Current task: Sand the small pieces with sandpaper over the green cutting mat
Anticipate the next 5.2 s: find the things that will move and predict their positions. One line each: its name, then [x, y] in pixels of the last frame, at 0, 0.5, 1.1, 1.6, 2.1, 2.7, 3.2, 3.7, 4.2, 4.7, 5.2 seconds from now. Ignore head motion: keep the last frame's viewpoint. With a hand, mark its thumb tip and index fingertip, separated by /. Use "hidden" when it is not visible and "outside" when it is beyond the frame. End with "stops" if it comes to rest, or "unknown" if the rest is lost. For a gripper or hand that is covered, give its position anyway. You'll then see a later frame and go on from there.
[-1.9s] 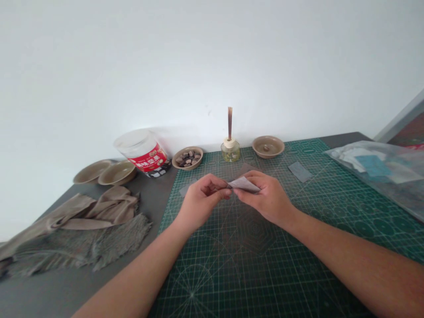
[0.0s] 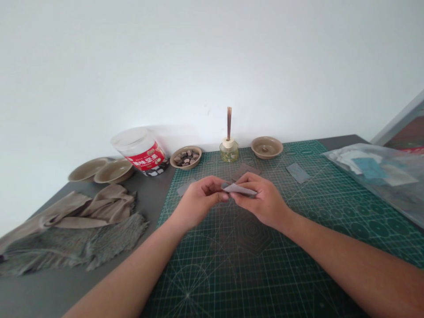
folded grey sandpaper: [239, 189] [237, 192] [237, 187] [237, 189] [237, 188] [235, 196] [236, 195] [242, 178] [228, 194] [232, 190] [238, 180]
left hand: [231, 197]/[228, 192] [231, 199]/[229, 191] [231, 200]/[230, 194] [230, 200]/[229, 195] [230, 202]/[229, 195] [231, 203]/[230, 193] [232, 203]/[231, 196] [231, 197]/[227, 188] [226, 196]/[223, 191] [226, 191]/[221, 191] [225, 191]/[219, 189]
right hand: [233, 196]/[228, 195] [232, 199]/[228, 198] [232, 197]/[233, 202] [232, 196]/[225, 194] [233, 195]/[228, 197] [231, 200]/[225, 198] [232, 199]/[226, 200] [240, 184]/[234, 181] [234, 198]/[218, 182] [236, 199]/[223, 176] [241, 189]/[231, 171]

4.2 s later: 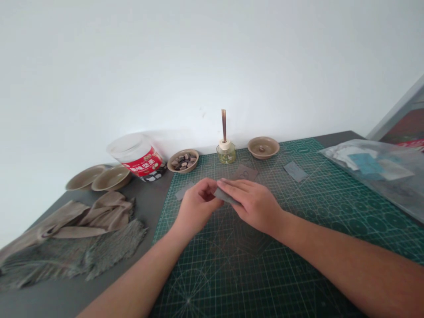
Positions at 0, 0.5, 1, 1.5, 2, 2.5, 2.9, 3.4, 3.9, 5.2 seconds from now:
folded grey sandpaper: [226, 196] [229, 192] [235, 182] [221, 191] [226, 198] [227, 201] [227, 196] [228, 192] [227, 191] [232, 202]
left hand: [224, 199]/[221, 193] [223, 194]/[218, 194] [222, 194]/[216, 192] [220, 193]/[215, 197] [219, 193]/[213, 201] [222, 194]/[217, 200] stops
right hand: [231, 200]/[215, 185] [234, 201]/[220, 178] [239, 191]/[228, 173] [230, 203]/[215, 182] [232, 198]/[217, 177] [234, 197]/[217, 179] [234, 197]/[215, 183] [233, 195]/[217, 181] [233, 198]/[217, 181] [235, 191]/[221, 185]

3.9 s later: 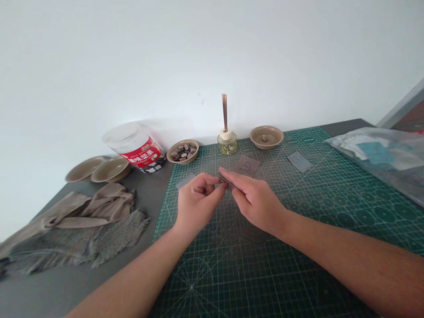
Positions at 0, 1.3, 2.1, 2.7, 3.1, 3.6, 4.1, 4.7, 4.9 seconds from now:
folded grey sandpaper: [228, 181] [234, 192] [250, 177] [236, 188] [231, 185] [245, 171] [247, 176] [235, 184] [234, 181]
left hand: [224, 185]/[218, 192] [226, 185]/[219, 192] [224, 185]/[222, 172] [229, 189]/[223, 185] [226, 186]/[220, 186] [225, 189]/[224, 174] [229, 190]/[222, 181] [226, 185]/[205, 180] [225, 185]/[205, 181]
right hand: [235, 189]/[217, 171] [237, 182]/[222, 176] [245, 171]/[247, 172] [235, 189]/[221, 178] [235, 188]/[219, 176] [243, 175]/[234, 166] [243, 181]/[235, 176] [237, 190]/[219, 177] [239, 185]/[225, 174]

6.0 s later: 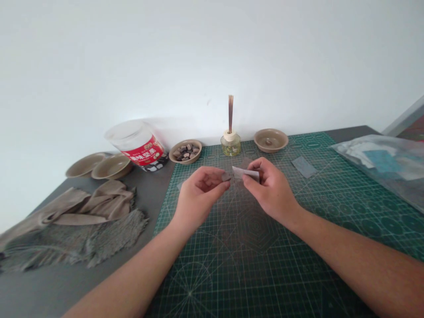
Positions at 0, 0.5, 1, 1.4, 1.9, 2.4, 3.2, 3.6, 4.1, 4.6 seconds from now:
folded grey sandpaper: [246, 174] [238, 187] [236, 187] [246, 170] [237, 197] [237, 197] [240, 213] [238, 211] stops
small brown wooden piece: [226, 178] [230, 185] [227, 183] [223, 178] [220, 176] [233, 185] [240, 204] [240, 209] stops
left hand: [230, 184]/[224, 176] [234, 189]/[230, 188] [231, 187]/[227, 187] [227, 182]/[221, 182] [223, 180]/[222, 171] [229, 184]/[230, 184] [235, 214]/[242, 205] [235, 214]/[237, 202] stops
right hand: [244, 178]/[247, 177] [241, 189]/[226, 180] [241, 191]/[224, 175] [248, 173]/[242, 165] [241, 186]/[240, 167] [237, 192]/[238, 187] [243, 211]/[244, 209] [242, 216]/[243, 216] stops

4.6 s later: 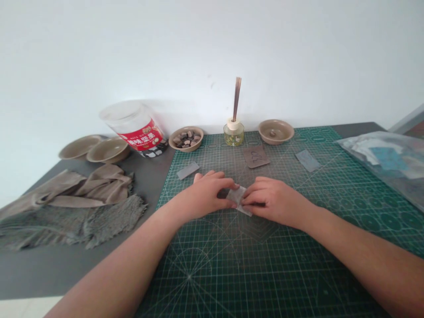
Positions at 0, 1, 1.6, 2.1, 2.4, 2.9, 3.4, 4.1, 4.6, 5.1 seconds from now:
folded grey sandpaper: [240, 200] [241, 202] [240, 199] [240, 200] [241, 201] [241, 199] [247, 198] [256, 172] [253, 175] [254, 181]
small brown wooden piece: [241, 201] [239, 191] [240, 199] [241, 199] [238, 192] [228, 168] [231, 171] [233, 173] [241, 183] [239, 182]
left hand: [236, 205]/[237, 191] [237, 206]/[237, 192] [237, 206]/[237, 191] [238, 207]/[237, 191] [237, 206]/[236, 193] [230, 174]/[229, 172] [233, 175]/[231, 174] [236, 174]/[231, 174] [246, 190]/[238, 183] [244, 190]/[239, 178]
right hand: [244, 207]/[244, 208] [242, 198]/[241, 199] [247, 205]/[246, 207] [245, 203]/[246, 205] [241, 201]/[243, 203] [240, 207]/[244, 185] [247, 199]/[246, 190] [253, 178]/[255, 179] [247, 182]/[246, 183] [248, 186]/[241, 184]

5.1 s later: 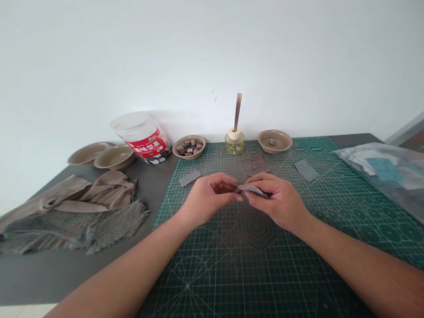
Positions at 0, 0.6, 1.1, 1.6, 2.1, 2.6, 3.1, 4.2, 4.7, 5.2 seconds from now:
folded grey sandpaper: [253, 190] [254, 192] [254, 195] [254, 192] [259, 186] [255, 188] [249, 190] [258, 184] [255, 199] [247, 195]
small brown wooden piece: [238, 191] [239, 191] [239, 195] [240, 193] [237, 187] [238, 186] [238, 185] [234, 182] [236, 185] [237, 188]
left hand: [244, 199]/[239, 187] [244, 199]/[233, 183] [244, 201]/[234, 185] [245, 202]/[235, 190] [240, 195]/[240, 186] [237, 192]/[236, 190] [235, 191]/[233, 192] [235, 186]/[236, 177] [236, 191]/[235, 189] [234, 194]/[233, 196]
right hand: [247, 195]/[240, 192] [247, 199]/[239, 193] [247, 200]/[238, 195] [248, 200]/[239, 194] [253, 191]/[246, 190] [250, 190]/[241, 184] [249, 195]/[237, 183] [253, 190]/[242, 183] [250, 202]/[237, 186] [248, 200]/[237, 187]

